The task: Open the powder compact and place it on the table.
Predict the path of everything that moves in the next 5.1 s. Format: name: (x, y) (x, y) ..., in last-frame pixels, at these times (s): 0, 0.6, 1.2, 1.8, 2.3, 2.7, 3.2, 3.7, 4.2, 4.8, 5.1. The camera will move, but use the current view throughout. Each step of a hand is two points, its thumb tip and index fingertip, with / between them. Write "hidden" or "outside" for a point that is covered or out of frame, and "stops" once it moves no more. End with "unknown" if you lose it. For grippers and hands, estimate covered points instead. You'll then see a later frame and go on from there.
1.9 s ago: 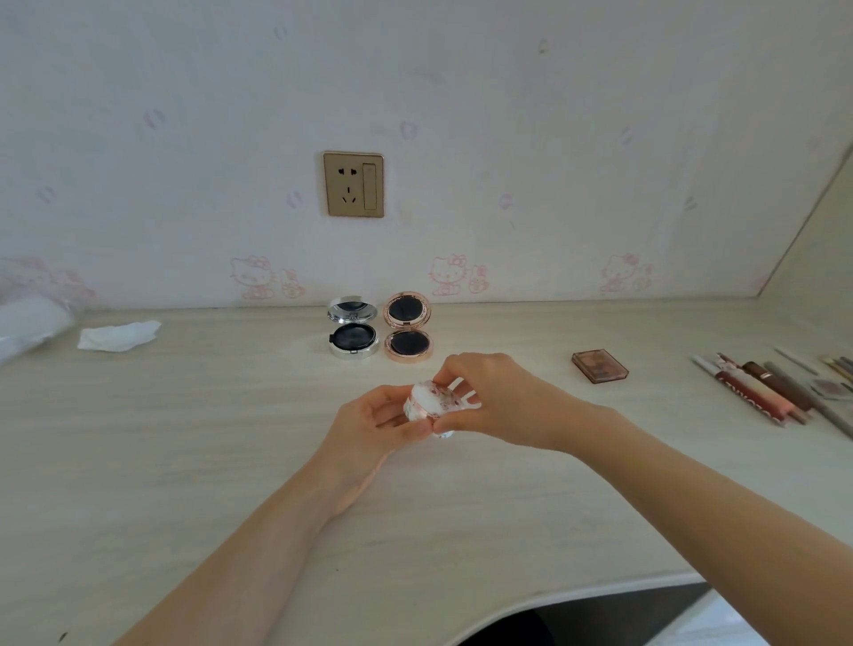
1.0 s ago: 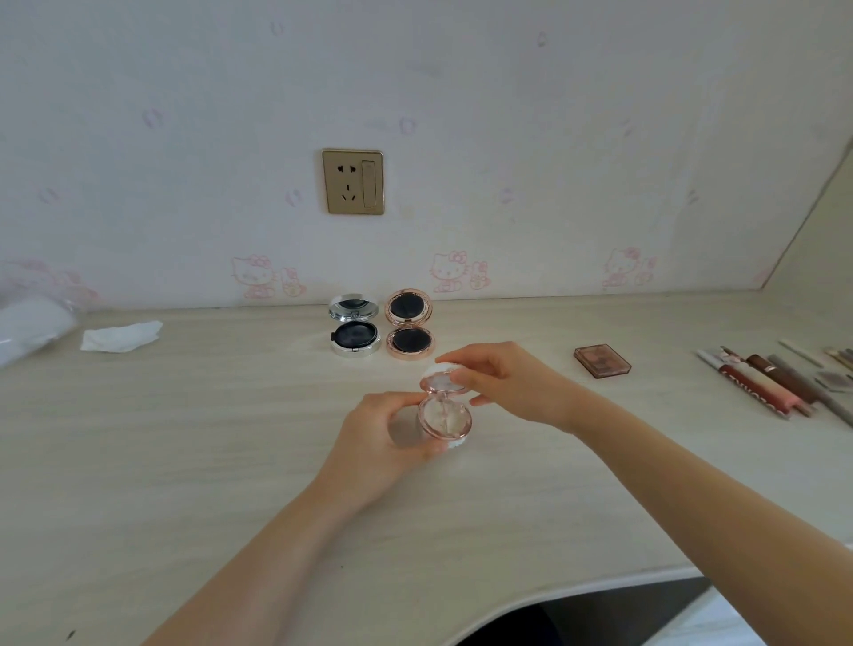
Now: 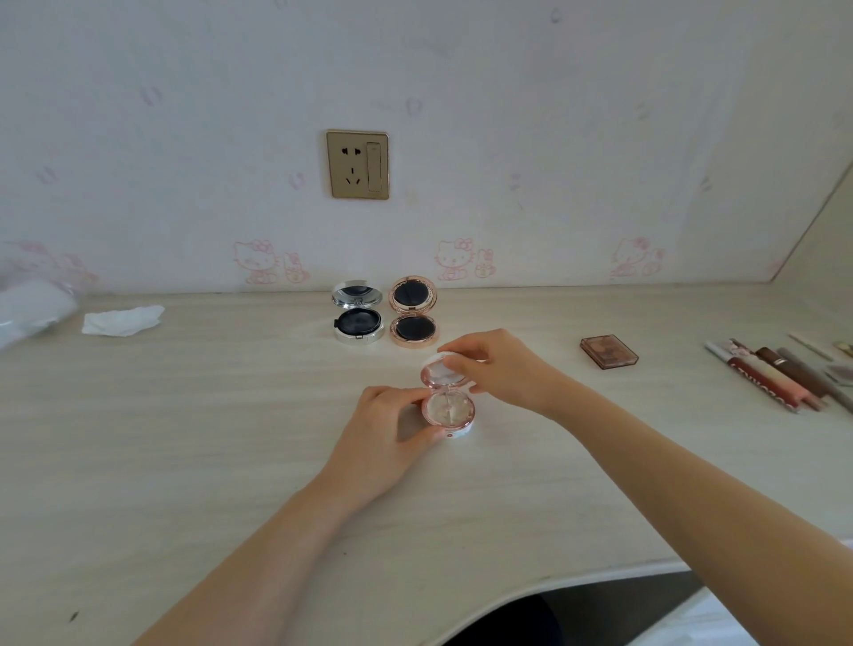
small round white powder compact: (448, 400) (448, 399) (461, 380) (475, 330) (465, 313) stops
brown four-pan eyeshadow palette: (609, 352) (609, 352) (609, 352) (609, 352) (609, 352) (609, 352) (609, 352) (609, 352) (614, 349) (585, 334) (524, 353)
left hand: (445, 427)/(445, 392) (444, 424)/(442, 388) (460, 406)/(457, 379) (466, 376)/(461, 357) (472, 359)/(467, 320) (470, 360)/(466, 318) (475, 373)/(487, 350) (599, 381)/(595, 343) (615, 359)/(589, 315) (582, 334)/(556, 309) (522, 332)/(504, 328)
right hand: (445, 353)/(434, 354) (450, 353)/(439, 343) (456, 410)/(477, 350) (474, 347)/(490, 308) (473, 331)/(473, 320) (474, 333)/(475, 324) (536, 363)/(534, 335) (640, 369)/(631, 336) (635, 366)/(623, 340) (600, 344)/(599, 323) (529, 356)/(526, 355)

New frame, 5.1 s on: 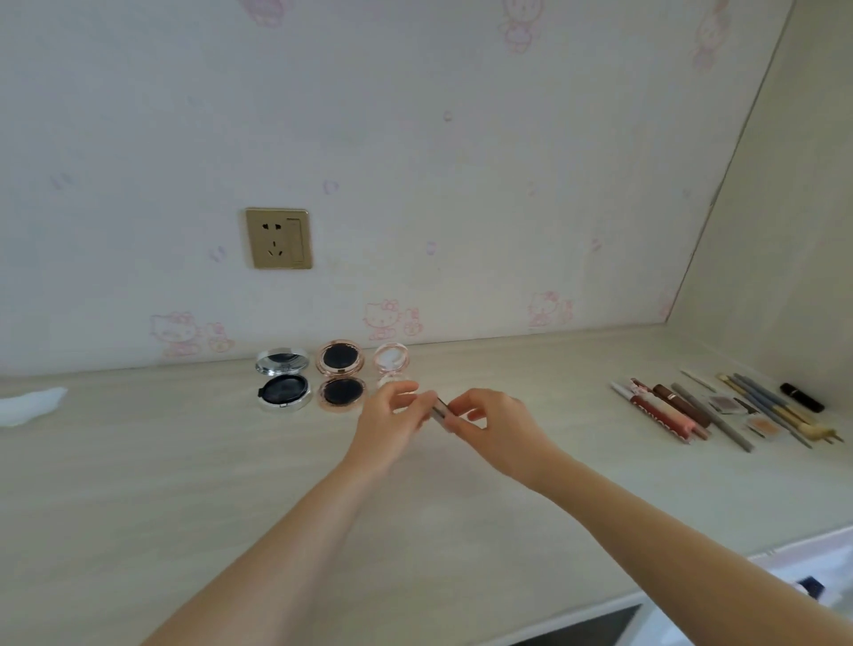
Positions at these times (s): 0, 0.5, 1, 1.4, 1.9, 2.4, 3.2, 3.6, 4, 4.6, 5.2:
brown four-pan eyeshadow palette: (440, 410) (354, 450) (320, 459) (321, 464) (308, 463) (316, 454) (345, 463) (334, 475) stops
left hand: (436, 390)/(422, 387) (336, 444)/(336, 426) (293, 443)/(331, 455) (302, 448)/(334, 464) (289, 440)/(326, 454) (289, 437)/(335, 451) (324, 483)/(322, 453) (318, 512)/(321, 477) (317, 518)/(315, 487) stops
right hand: (443, 414)/(442, 412) (348, 464)/(364, 418) (321, 483)/(320, 426) (311, 494)/(309, 435) (332, 446)/(320, 420) (359, 408)/(343, 407) (366, 424)/(363, 424) (351, 441)/(343, 433) (347, 444)/(339, 441) (350, 450)/(339, 444) (358, 462)/(355, 435)

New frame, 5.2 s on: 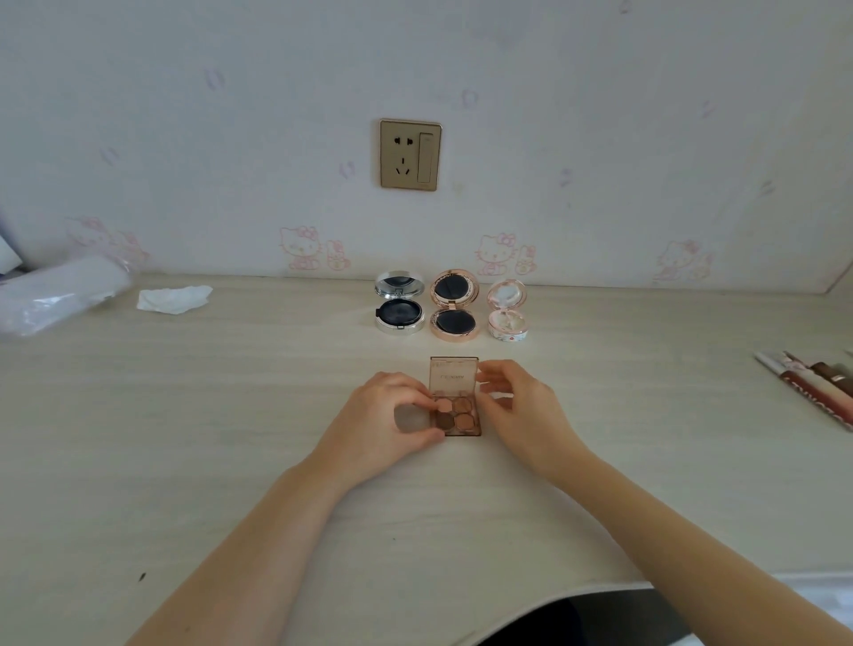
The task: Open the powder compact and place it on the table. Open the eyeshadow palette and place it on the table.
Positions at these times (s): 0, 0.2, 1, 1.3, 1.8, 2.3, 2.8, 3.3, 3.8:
brown four-pan eyeshadow palette: (454, 405) (454, 404) (406, 356) (404, 353) stops
left hand: (444, 432)/(444, 406) (443, 432)/(443, 406) (393, 380)/(393, 345) (389, 381)/(391, 347) (386, 382)/(386, 346) (430, 388)/(440, 357) (630, 419)/(643, 394) (847, 432)/outside outside
right hand: (482, 391)/(478, 365) (473, 424)/(471, 388) (423, 373)/(419, 351) (419, 371)/(419, 349) (418, 371)/(415, 345) (494, 380)/(492, 341) (729, 428)/(719, 389) outside outside

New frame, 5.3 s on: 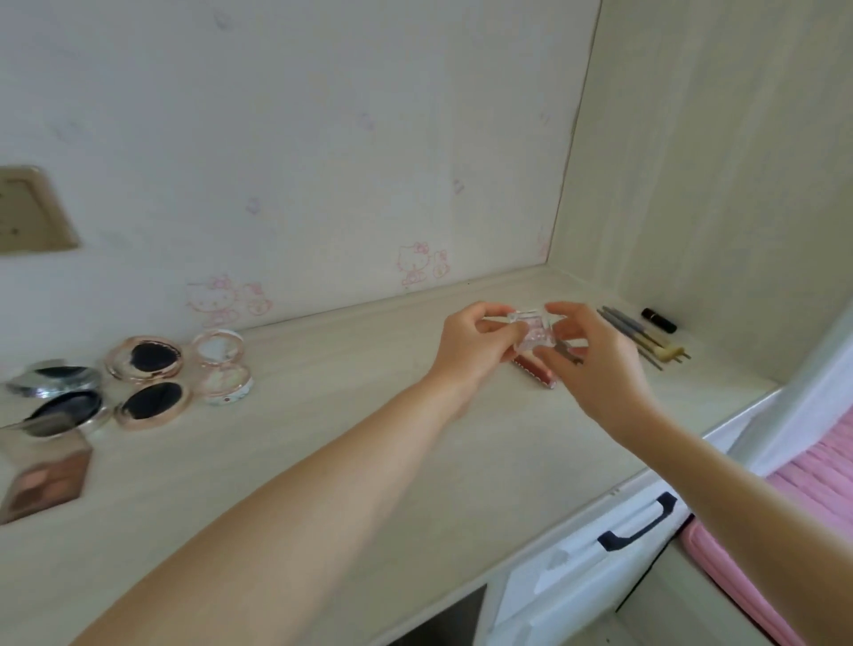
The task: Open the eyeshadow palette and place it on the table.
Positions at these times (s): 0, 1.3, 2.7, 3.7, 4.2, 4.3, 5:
mauve eyeshadow in clear square case: (532, 330) (76, 541) (70, 536) (138, 545) (137, 547) (139, 547) (146, 508)
left hand: (523, 329)/(517, 316) (33, 540)/(95, 518) (21, 534)/(89, 521) (115, 581)/(120, 575) (110, 581)/(120, 569) (107, 581)/(121, 556) (114, 538)/(126, 530)
right hand: (532, 344)/(545, 305) (81, 570)/(95, 501) (102, 466)/(80, 465) (145, 499)/(128, 494) (169, 490)/(164, 464) (182, 502)/(180, 468) (166, 518)/(167, 502)

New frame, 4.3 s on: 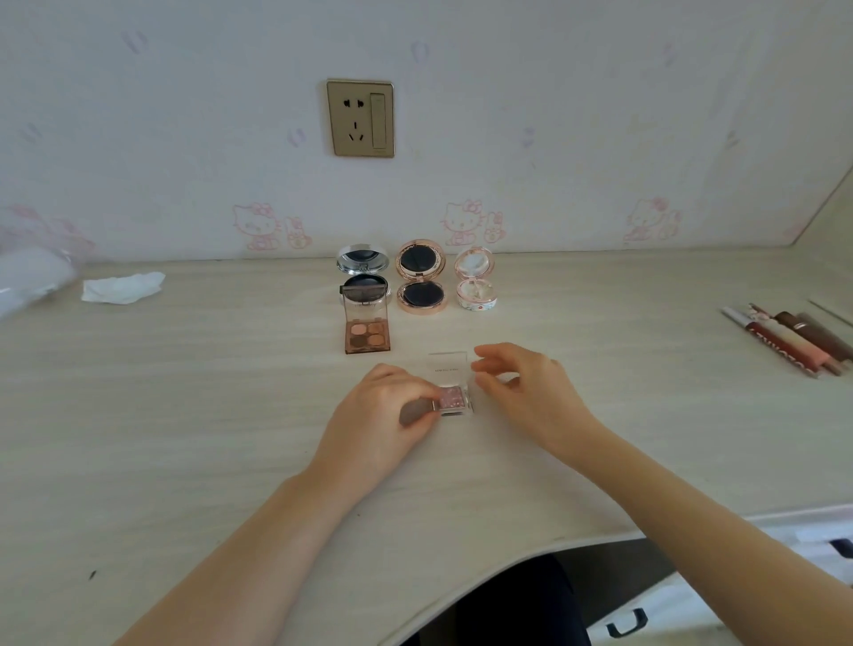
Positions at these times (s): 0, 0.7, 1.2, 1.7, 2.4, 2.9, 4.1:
mauve eyeshadow in clear square case: (453, 396) (444, 371) (430, 334) stops
left hand: (434, 411)/(446, 397) (428, 385)/(432, 383) (414, 348)/(411, 356) (415, 349)/(412, 348) (570, 386)/(577, 367) (796, 403)/(802, 386) outside
right hand: (480, 373)/(473, 349) (463, 382)/(459, 372) (447, 336)/(446, 332) (445, 330)/(445, 326) (635, 372)/(628, 338) outside outside

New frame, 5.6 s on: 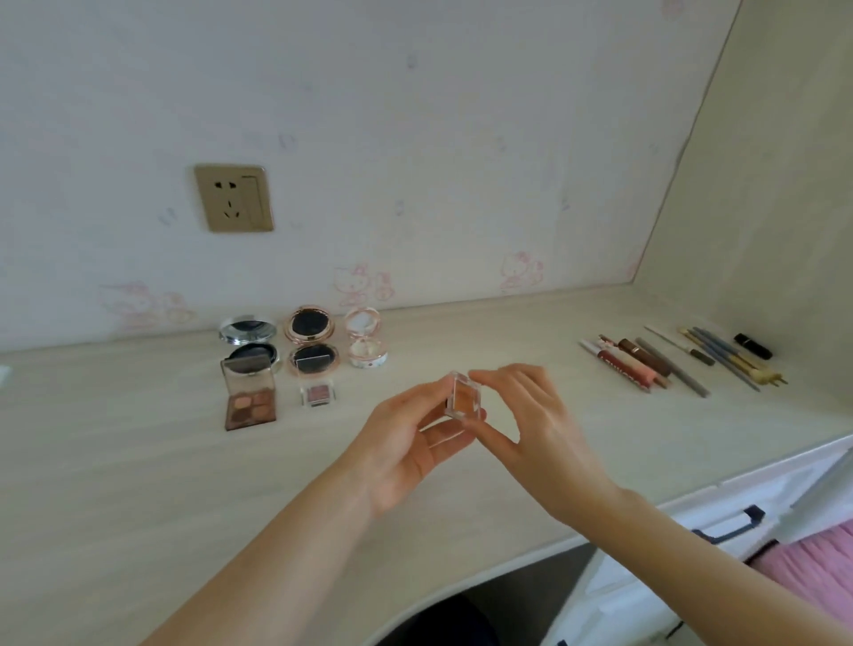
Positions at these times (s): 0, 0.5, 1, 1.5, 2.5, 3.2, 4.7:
orange eyeshadow in clear square case: (464, 398) (374, 430) (366, 446) (363, 443) (380, 470) (378, 471) (375, 397)
left hand: (454, 381)/(474, 389) (359, 423)/(383, 427) (350, 440)/(374, 435) (344, 436)/(372, 434) (374, 494)/(374, 472) (376, 491)/(373, 471) (368, 406)/(368, 405)
right hand: (462, 418)/(470, 375) (367, 457)/(367, 409) (353, 470)/(358, 424) (383, 412)/(358, 397) (389, 425)/(375, 429) (381, 437)/(367, 430) (393, 402)/(388, 386)

